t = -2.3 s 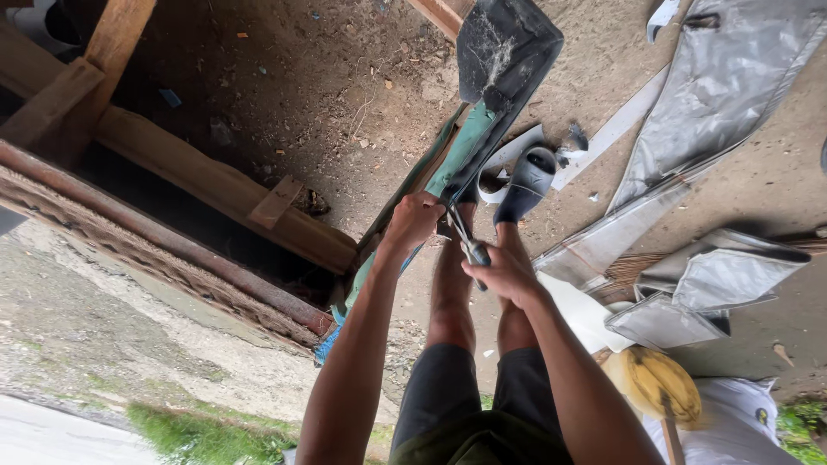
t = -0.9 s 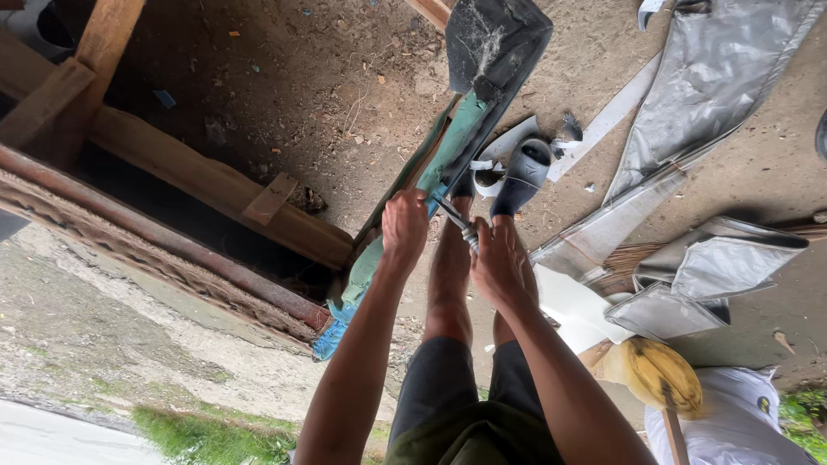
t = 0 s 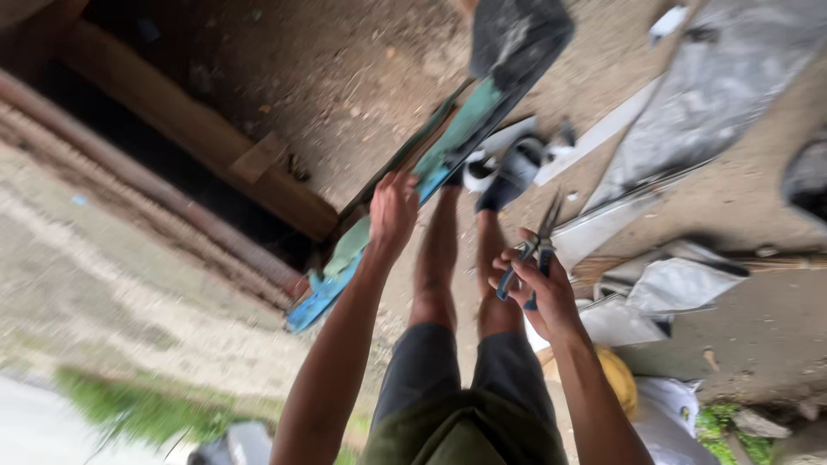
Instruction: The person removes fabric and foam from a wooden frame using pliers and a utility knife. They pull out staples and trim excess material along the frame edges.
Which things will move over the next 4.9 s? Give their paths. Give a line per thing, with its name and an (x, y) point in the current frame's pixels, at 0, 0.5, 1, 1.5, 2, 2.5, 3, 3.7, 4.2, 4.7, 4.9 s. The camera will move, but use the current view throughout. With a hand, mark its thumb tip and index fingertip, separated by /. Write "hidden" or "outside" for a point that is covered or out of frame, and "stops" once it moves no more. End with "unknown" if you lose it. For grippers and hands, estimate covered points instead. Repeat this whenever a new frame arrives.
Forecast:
blue-handled needle-nose pliers: (538, 244) (587, 264) (496, 257) (446, 274) (381, 303) (388, 301) (392, 304) (386, 291) (382, 319) (376, 303) (372, 314)
left hand: (413, 198)/(413, 185) (410, 207)/(392, 189) (398, 206)/(390, 196) (335, 249)/(328, 238) (307, 298)/(298, 289) (318, 298)/(313, 284) (331, 293)/(312, 272) (316, 288)/(316, 269) (326, 288)/(316, 269) stops
right hand: (521, 265)/(521, 240) (568, 279)/(574, 260) (493, 282)/(495, 259) (448, 302)/(443, 268) (384, 323)/(378, 292) (390, 326)/(388, 295) (392, 326)/(392, 298) (382, 308)/(387, 290) (373, 340)/(374, 307) (373, 325)/(379, 291) (367, 331)/(370, 296)

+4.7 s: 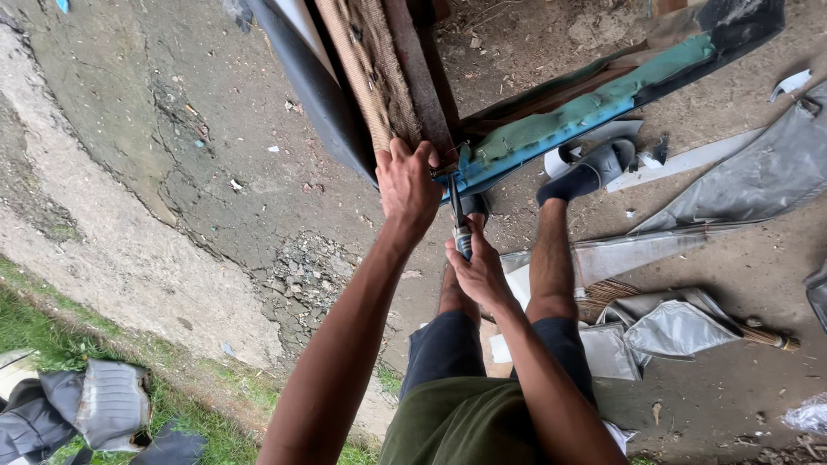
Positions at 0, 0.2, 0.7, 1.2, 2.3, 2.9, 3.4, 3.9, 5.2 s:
blue-handled needle-nose pliers: (460, 226) (461, 232) (475, 224) (463, 236) (522, 227) (490, 237) (458, 221) (431, 228) (421, 241)
left hand: (419, 185)/(431, 157) (421, 186)/(431, 159) (438, 192)/(432, 161) (418, 177)/(433, 165) (413, 201)/(418, 169) (446, 218)/(411, 167) (423, 205)/(404, 172) (381, 32)/(332, 35) (369, 39)/(315, 30)
right hand: (450, 247)/(465, 215) (448, 248)/(465, 213) (463, 220)/(451, 216) (459, 258)/(468, 228) (503, 237)/(515, 212) (467, 254)/(475, 226) (435, 244)/(443, 209) (427, 251)/(443, 214) (406, 271)/(405, 243)

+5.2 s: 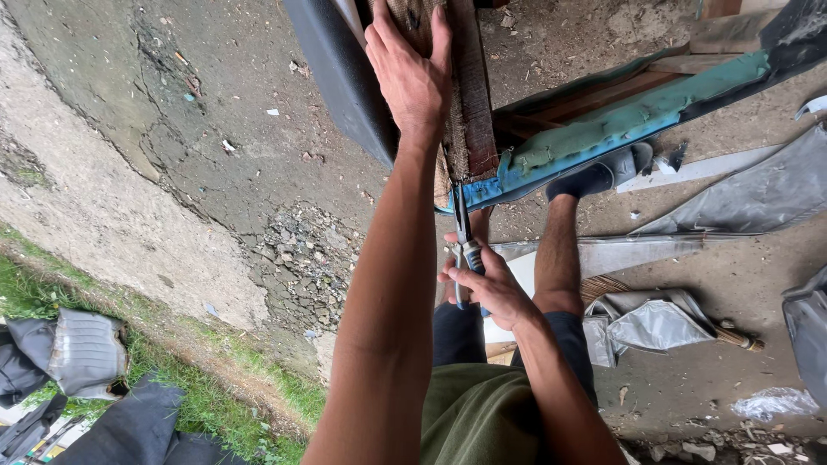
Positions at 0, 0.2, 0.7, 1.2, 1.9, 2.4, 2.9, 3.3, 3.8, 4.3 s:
blue-handled needle-nose pliers: (467, 240) (468, 239) (471, 240) (465, 238) (505, 260) (455, 246) (463, 241) (464, 236) (497, 247) (490, 249)
right hand: (450, 271)/(447, 240) (452, 271)/(448, 239) (461, 271)/(449, 237) (455, 261)/(443, 236) (485, 259)/(500, 248) (441, 267)/(438, 241) (450, 269)/(443, 241) (453, 259)/(446, 237) (483, 239)/(492, 228) (468, 259)/(474, 237)

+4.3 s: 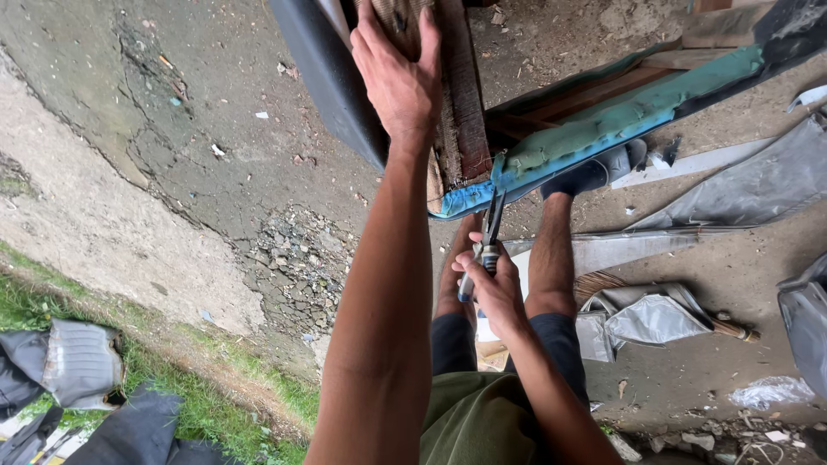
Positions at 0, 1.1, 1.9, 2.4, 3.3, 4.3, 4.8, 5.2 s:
blue-handled needle-nose pliers: (487, 248) (543, 243) (507, 234) (605, 218) (640, 156) (689, 139) (671, 138) (692, 135)
left hand: (429, 13)/outside (425, 8)/outside (432, 5)/outside (415, 14)/(353, 12) (357, 17)/(301, 13) (373, 21)/(304, 18) (366, 26)/(298, 32) (380, 10)/(313, 16)
right hand: (466, 259)/(471, 237) (521, 239)/(532, 221) (488, 249)/(495, 238) (587, 232)/(610, 197) (630, 178)/(636, 149) (694, 137)/(673, 150) (665, 154)/(680, 154) (680, 163)/(659, 161)

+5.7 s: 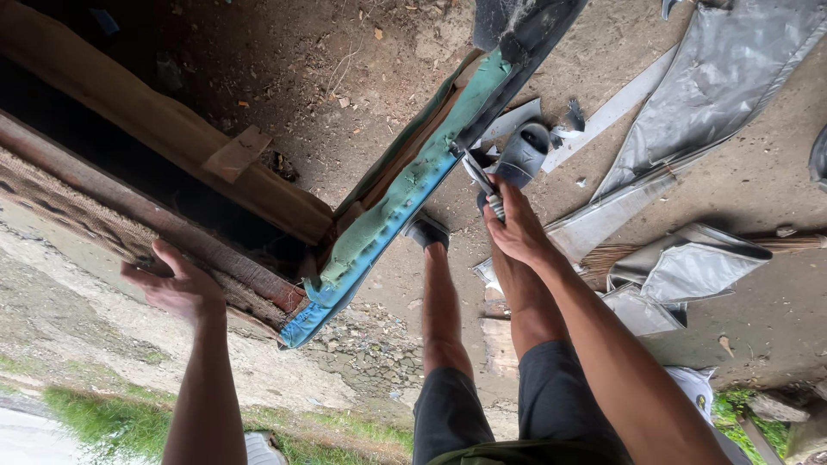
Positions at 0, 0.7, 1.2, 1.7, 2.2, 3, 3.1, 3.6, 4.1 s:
blue-handled needle-nose pliers: (485, 185) (474, 179) (471, 177) (510, 214) (489, 207) (502, 201) (498, 205) (491, 186) (484, 170)
left hand: (154, 243)/(138, 258) (162, 246)/(142, 262) (161, 243)/(142, 258) (161, 243)/(144, 255) (159, 244)/(139, 254) (417, 182)/(413, 160) (437, 168)/(440, 143) (437, 134)/(446, 137) (463, 128)/(467, 133)
right hand: (489, 211)/(492, 175) (475, 212)/(486, 171) (460, 191)/(466, 191) (495, 237)/(500, 211) (472, 218)/(478, 214) (500, 224)/(505, 202) (496, 228)/(496, 208) (506, 226)/(503, 180) (482, 185)/(487, 168)

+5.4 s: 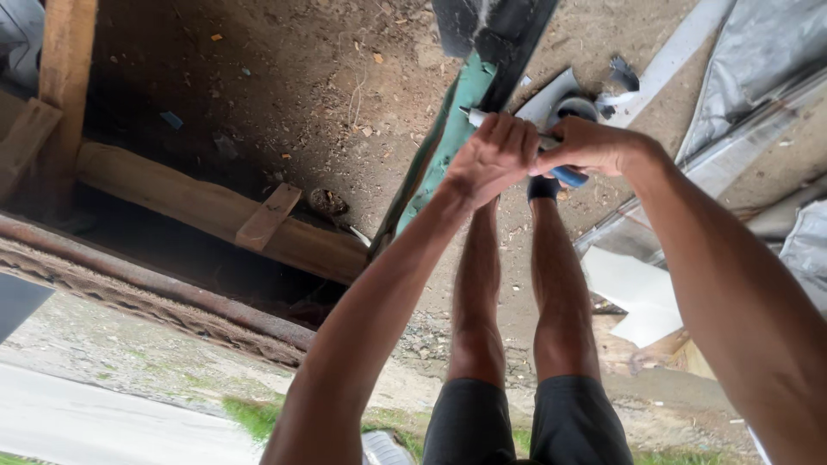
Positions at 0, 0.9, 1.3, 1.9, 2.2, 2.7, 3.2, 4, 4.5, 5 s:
blue-handled needle-nose pliers: (540, 139) (558, 130) (559, 141) (576, 124) (569, 139) (595, 117) (596, 84) (632, 32) (617, 62) (590, 36)
black upholstery fabric cover: (498, 28) (487, 19) (486, 29) (493, 34) (514, 17) (511, 11) (503, 9) (511, 8) outside outside
left hand: (522, 136)/(519, 127) (539, 137)/(549, 121) (543, 145)/(553, 119) (572, 132)/(581, 101) (573, 124)/(578, 113) (576, 115)/(597, 77) (565, 120)/(570, 100) (605, 76)/(612, 58) (604, 60)/(610, 41) (554, 64)/(591, 11)
right hand: (535, 178)/(538, 172) (549, 154)/(565, 112) (560, 185)/(546, 155) (562, 147)/(588, 141) (558, 171)/(569, 154) (586, 150)/(585, 130) (561, 103)/(606, 72) (602, 54)/(642, 16) (586, 81)/(599, 48) (593, 98)/(611, 93)

